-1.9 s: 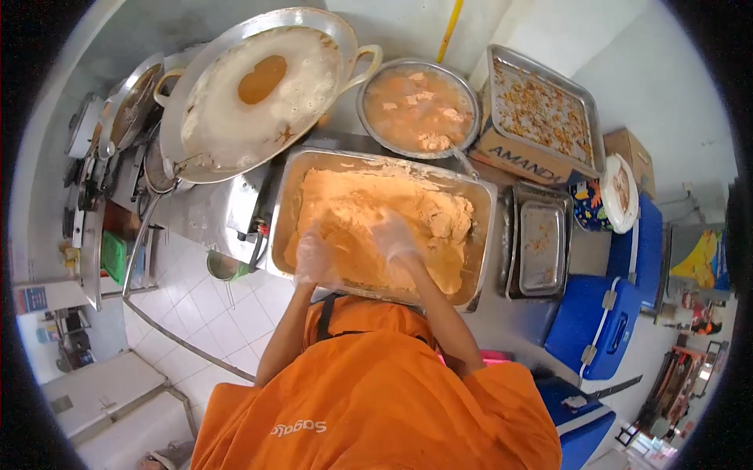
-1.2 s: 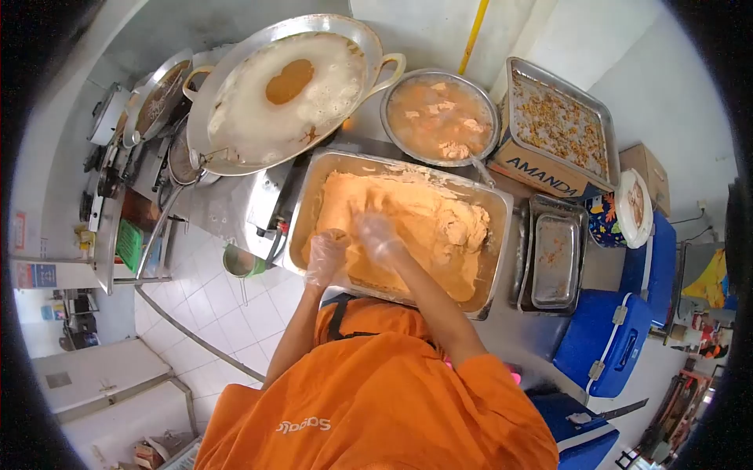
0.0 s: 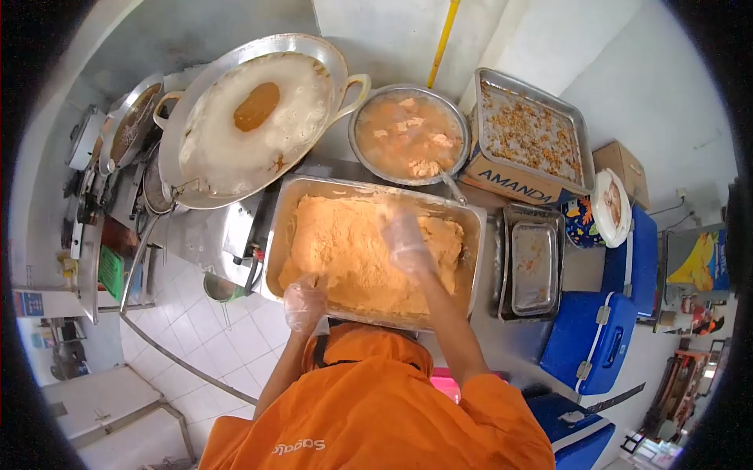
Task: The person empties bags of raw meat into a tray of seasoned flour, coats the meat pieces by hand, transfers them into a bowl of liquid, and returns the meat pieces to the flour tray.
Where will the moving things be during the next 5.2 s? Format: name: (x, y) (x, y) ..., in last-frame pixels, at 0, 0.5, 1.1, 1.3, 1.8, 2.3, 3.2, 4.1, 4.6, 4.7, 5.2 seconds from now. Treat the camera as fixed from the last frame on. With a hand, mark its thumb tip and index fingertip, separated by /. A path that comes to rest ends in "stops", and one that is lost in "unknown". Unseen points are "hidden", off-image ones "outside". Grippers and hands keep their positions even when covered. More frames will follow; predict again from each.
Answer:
metal mesh strainer with long handle: (449, 182) (449, 182) (449, 182) (449, 182) hidden hidden (432, 164) (427, 160) (422, 163) (423, 162) (429, 158)
bunch of wet raw meat pieces: (412, 137) (412, 137) (412, 137) (412, 137) (407, 142) (408, 132) (408, 129) (419, 133) (420, 134) (419, 132) (428, 132)
left hand: (326, 276)/(321, 284) (350, 269)/(339, 287) (352, 277)/(341, 285) (352, 282)/(340, 290) (351, 287)/(347, 284) (352, 278)/(342, 287) (349, 276)/(339, 283) (350, 276)/(341, 283) (371, 230)/(361, 236) (385, 185)/(376, 194) (378, 185)/(376, 187)
right hand: (379, 214)/(385, 213) (415, 138)/(413, 137) (434, 134)/(436, 136) (440, 139)/(445, 138) (392, 113)/(394, 110) (453, 173)/(451, 171) (447, 158)/(441, 157) (425, 178)/(426, 184) (417, 172)/(415, 178) (419, 170)/(416, 175) (424, 188)/(422, 191)

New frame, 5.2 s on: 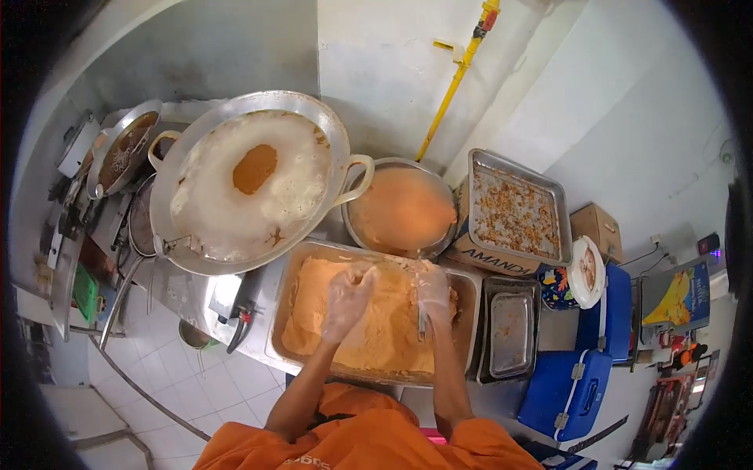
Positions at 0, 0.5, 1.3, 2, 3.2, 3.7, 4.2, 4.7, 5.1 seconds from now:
metal mesh strainer with long handle: (420, 241) (412, 236) (389, 298) (393, 276) (401, 254) (394, 240) (399, 221) (397, 220) (403, 230)
bunch of wet raw meat pieces: (419, 211) (412, 211) (381, 274) (353, 318) stops
bunch of wet raw meat pieces: hidden hidden hidden hidden (382, 220) (387, 193) (405, 186) (410, 188) (414, 195)
left hand: (375, 272)/(372, 272) (348, 304)/(349, 304) (335, 259)/(348, 259) (302, 319)/(293, 309) (396, 263)/(392, 247) (373, 223)/(363, 202) (387, 214)/(370, 178) (402, 215)/(379, 184) (412, 227)/(393, 204)
right hand: (414, 269)/(411, 271) (413, 268)/(409, 272) (395, 343)/(397, 344) (405, 329)/(399, 327) (428, 266)/(432, 270) (406, 248)/(409, 257) (408, 246)/(409, 253) (411, 242)/(403, 245) (416, 259)/(408, 260)

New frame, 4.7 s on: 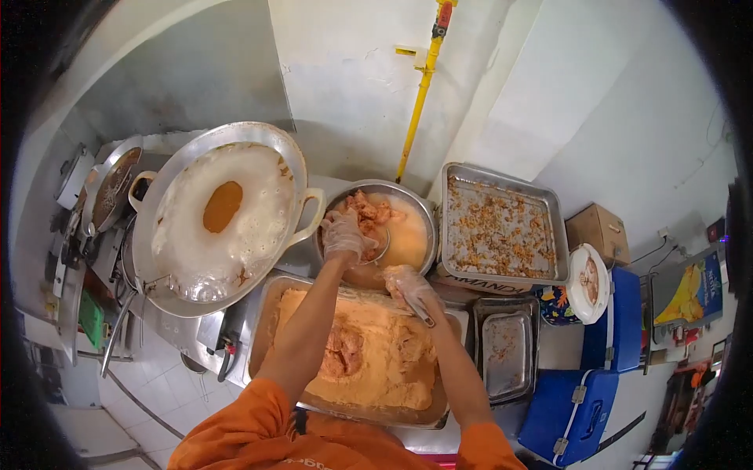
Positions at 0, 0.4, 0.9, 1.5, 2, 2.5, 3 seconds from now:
metal mesh strainer with long handle: (374, 247) (381, 257) (394, 268) (397, 292) (323, 354) (357, 297) (402, 256)
bunch of wet raw meat pieces: (366, 221) (370, 228) (374, 255) (356, 302) (297, 399) (261, 390) (261, 390)
left hand: (374, 244)/(349, 212) (385, 256)/(364, 232) (391, 271)/(374, 232) (399, 293)/(382, 249) (304, 348)/(294, 337) (284, 360)/(274, 346) (339, 314)/(335, 297)
right hand: (386, 271)/(378, 274) (392, 289)/(384, 290) (413, 332)/(407, 333) (406, 338)/(401, 343) (354, 406)/(356, 407) (378, 351)/(376, 355) (408, 284)/(412, 283)

